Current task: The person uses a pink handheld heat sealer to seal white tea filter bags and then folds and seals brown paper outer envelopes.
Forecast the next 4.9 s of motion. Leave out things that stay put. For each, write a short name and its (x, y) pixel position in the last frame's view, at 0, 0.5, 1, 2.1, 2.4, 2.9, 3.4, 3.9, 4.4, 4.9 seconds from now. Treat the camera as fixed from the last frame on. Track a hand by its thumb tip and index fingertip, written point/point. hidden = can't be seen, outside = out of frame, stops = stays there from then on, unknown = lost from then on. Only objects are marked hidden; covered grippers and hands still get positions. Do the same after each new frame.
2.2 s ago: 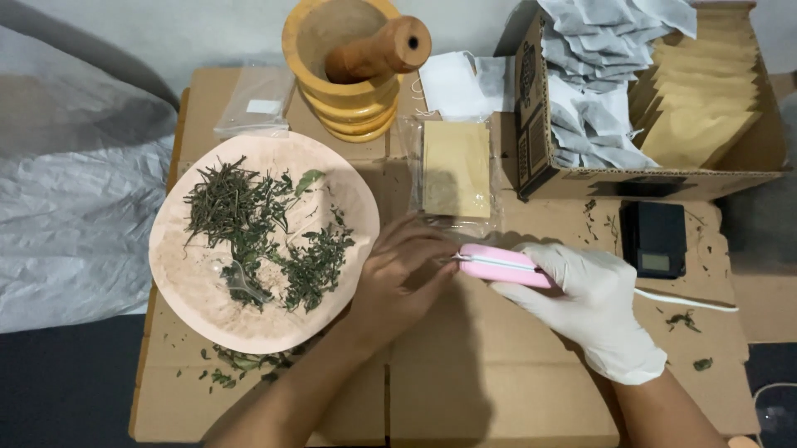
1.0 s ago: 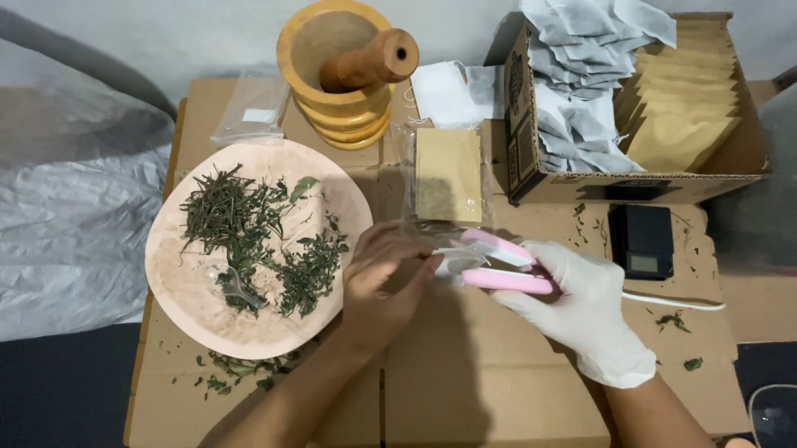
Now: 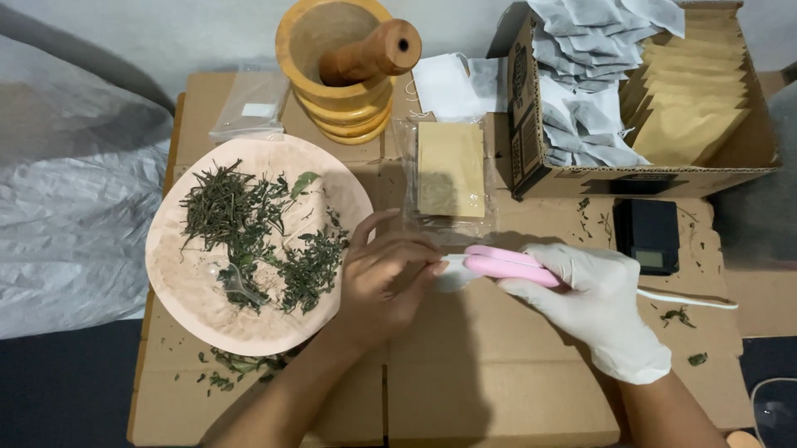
pink handheld heat sealer: (511, 265) (550, 231) (500, 268) (482, 271) (494, 268) (546, 224) (492, 269) (506, 267) (489, 302) (491, 294)
white filled tea bag: (453, 273) (424, 223) (459, 274) (460, 301) (462, 294) (464, 282) (462, 285) (365, 195) (462, 256) (464, 320)
left hand: (447, 260)/(439, 264) (401, 232)/(398, 222) (454, 269)/(447, 256) (460, 286)/(459, 290) (474, 281)/(460, 300) (464, 284)/(469, 280) (458, 282)/(458, 291) (357, 202)/(358, 210) (449, 265)/(449, 253) (450, 314)/(454, 299)
right hand: (501, 284)/(519, 270) (541, 244)/(547, 233) (496, 280)/(510, 269) (476, 290)/(487, 272) (487, 281)/(501, 269) (541, 220)/(547, 252) (490, 283)/(501, 271) (495, 292)/(517, 248) (484, 283)/(494, 242) (482, 332)/(488, 321)

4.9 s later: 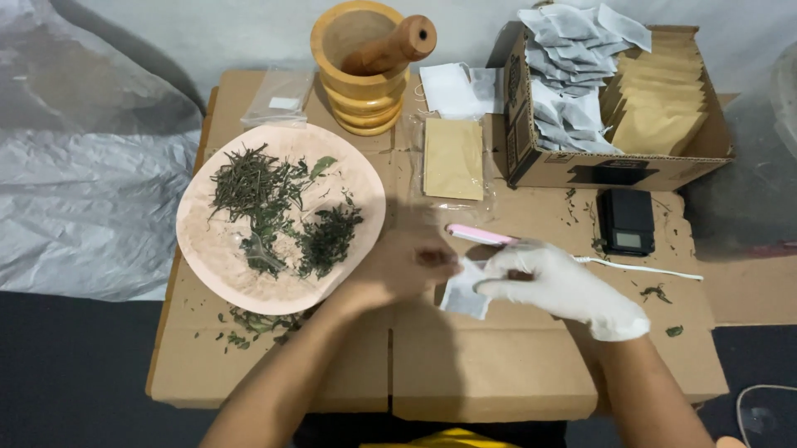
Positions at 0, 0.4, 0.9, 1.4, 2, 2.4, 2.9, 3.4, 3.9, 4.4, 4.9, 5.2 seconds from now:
white filled tea bag: (466, 290) (474, 317) (475, 309) stops
brown paper envelope: (453, 158) (453, 158) (452, 156) (472, 189) (466, 218) (464, 225) (464, 222) (469, 233) (468, 228) (472, 223) (468, 233) (460, 268)
left hand: (455, 276)/(459, 264) (467, 297)/(471, 287) (477, 284)/(485, 275) (468, 228)/(469, 166) (467, 224)/(458, 216) (470, 227)/(466, 223) (475, 227)/(478, 211) (468, 234)/(456, 234) (460, 221)/(460, 217) (451, 221)/(464, 211) (470, 237)/(471, 232) (473, 275)/(502, 234)
right hand: (483, 296)/(488, 288) (464, 217)/(461, 210) (458, 200)/(461, 192) (496, 205)/(493, 203) (492, 220)/(501, 186) (488, 228)/(505, 187) (493, 224)/(494, 212) (487, 236)/(495, 210) (480, 236)/(489, 203) (475, 240)/(484, 214) (471, 241)/(481, 226) (489, 277)/(473, 266)

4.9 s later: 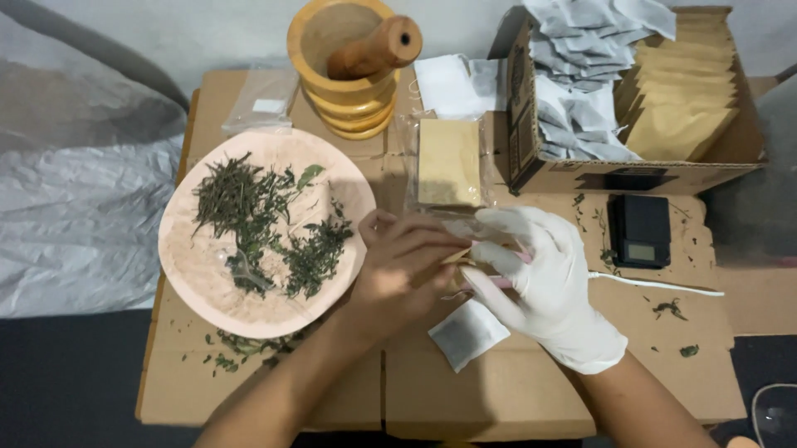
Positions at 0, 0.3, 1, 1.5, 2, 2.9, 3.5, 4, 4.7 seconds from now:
brown paper envelope: (458, 259) (448, 301) (454, 310) (455, 312) (475, 304) (448, 261) (443, 253) (446, 258) (458, 277)
left hand: (460, 263)/(463, 255) (464, 304)/(496, 259) (471, 326)/(496, 277) (447, 327)/(494, 286) (447, 291)/(485, 277) (447, 289)/(475, 219) (444, 271)/(468, 215) (458, 267)/(468, 220) (480, 288)/(480, 241)
right hand: (460, 270)/(473, 253) (479, 314)/(462, 300) (459, 309)/(504, 305) (468, 332)/(495, 319) (513, 321)/(472, 289) (458, 293)/(477, 287) (449, 274)/(453, 254) (446, 287)/(475, 275) (437, 319)/(487, 300)

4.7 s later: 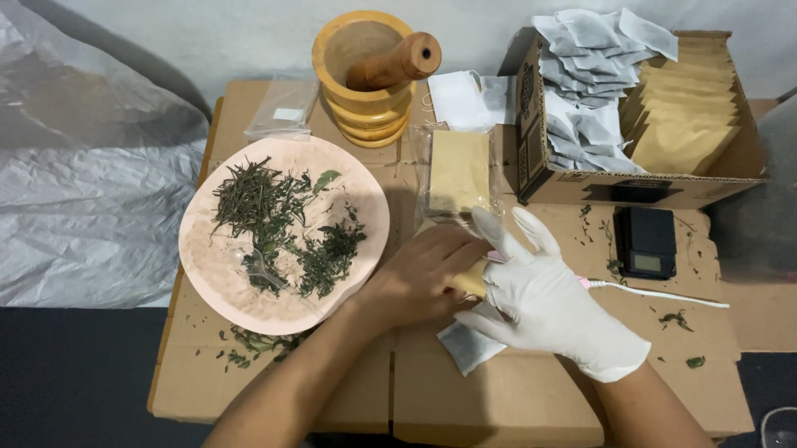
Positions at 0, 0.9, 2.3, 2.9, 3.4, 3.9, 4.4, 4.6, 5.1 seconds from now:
white filled tea bag: (472, 343) (472, 343) (487, 294) (532, 252) (509, 259) (496, 264) (500, 268) (499, 269) (501, 279)
brown paper envelope: (468, 280) (435, 240) (436, 240) (443, 250) (463, 283) (456, 276) (456, 276) (458, 280) (460, 284)
left hand: (490, 292)/(490, 246) (449, 257)/(449, 210) (449, 258)/(457, 208) (476, 271)/(482, 230) (479, 310)/(491, 281) (475, 300)/(492, 256) (475, 298)/(499, 261) (472, 295)/(505, 263) (470, 302)/(499, 272)
right hand: (448, 320)/(496, 303) (465, 317)/(453, 303) (490, 282)/(490, 260) (556, 238)/(546, 229) (538, 258)/(541, 244) (520, 267)/(516, 255) (543, 269)/(536, 256) (542, 269)/(532, 261) (539, 276)/(525, 272)

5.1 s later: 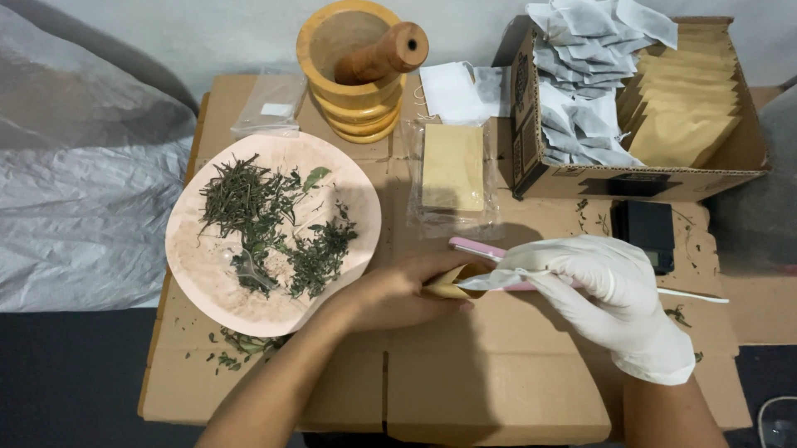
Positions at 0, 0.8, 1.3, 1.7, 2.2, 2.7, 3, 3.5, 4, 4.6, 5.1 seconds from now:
white filled tea bag: (493, 280) (482, 287) (474, 293) hidden hidden hidden hidden hidden hidden hidden hidden
brown paper envelope: (453, 283) (453, 286) (451, 279) (452, 277) (452, 276) (449, 272) (451, 275) (444, 269) (450, 257) (455, 264) (455, 282)
left hand: (464, 301)/(494, 270) (430, 293)/(487, 257) (421, 271)/(478, 250) (422, 276)/(478, 247) (424, 283)/(475, 253) (417, 277)/(470, 247) (434, 283)/(473, 252) (439, 283)/(464, 231) (466, 278)/(487, 239) (467, 274)/(477, 246) (460, 265)/(465, 240)
right hand: (533, 275)/(519, 271) (497, 301)/(474, 290) (466, 294)/(479, 290) (462, 293)/(480, 289) (436, 300)/(430, 284) (446, 306)/(438, 281) (437, 314)/(437, 276) (459, 304)/(456, 276) (475, 287)/(493, 221) (491, 258)/(495, 263) (498, 273)/(500, 271)

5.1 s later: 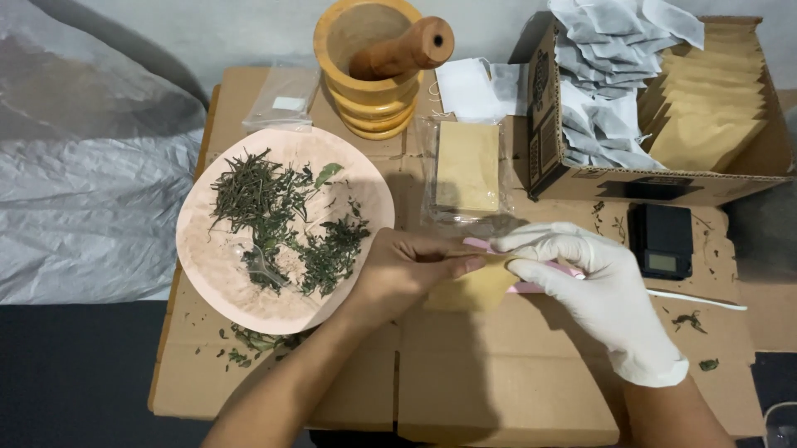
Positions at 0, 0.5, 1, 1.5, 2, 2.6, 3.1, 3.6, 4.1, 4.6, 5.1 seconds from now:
brown paper envelope: (472, 284) (481, 299) (488, 317) (494, 328) (490, 295) (490, 306) (483, 297) (474, 299) (477, 318) (475, 315) (481, 295)
left hand: (478, 267)/(484, 242) (486, 262)/(485, 246) (467, 277)/(479, 255) (470, 282)/(482, 266) (475, 259)/(483, 228) (475, 275)/(489, 249) (483, 267)/(483, 254) (473, 263)/(477, 255) (470, 267)/(473, 259) (472, 261)/(464, 261) (476, 248)/(471, 243)
right hand: (516, 276)/(518, 274) (506, 267)/(512, 249) (525, 286)/(520, 264) (526, 292)/(509, 282) (501, 268)/(503, 239) (512, 283)/(510, 262) (504, 279)/(506, 257) (490, 274)/(491, 252) (490, 277)/(494, 272) (500, 269)/(504, 264) (505, 245)/(507, 243)

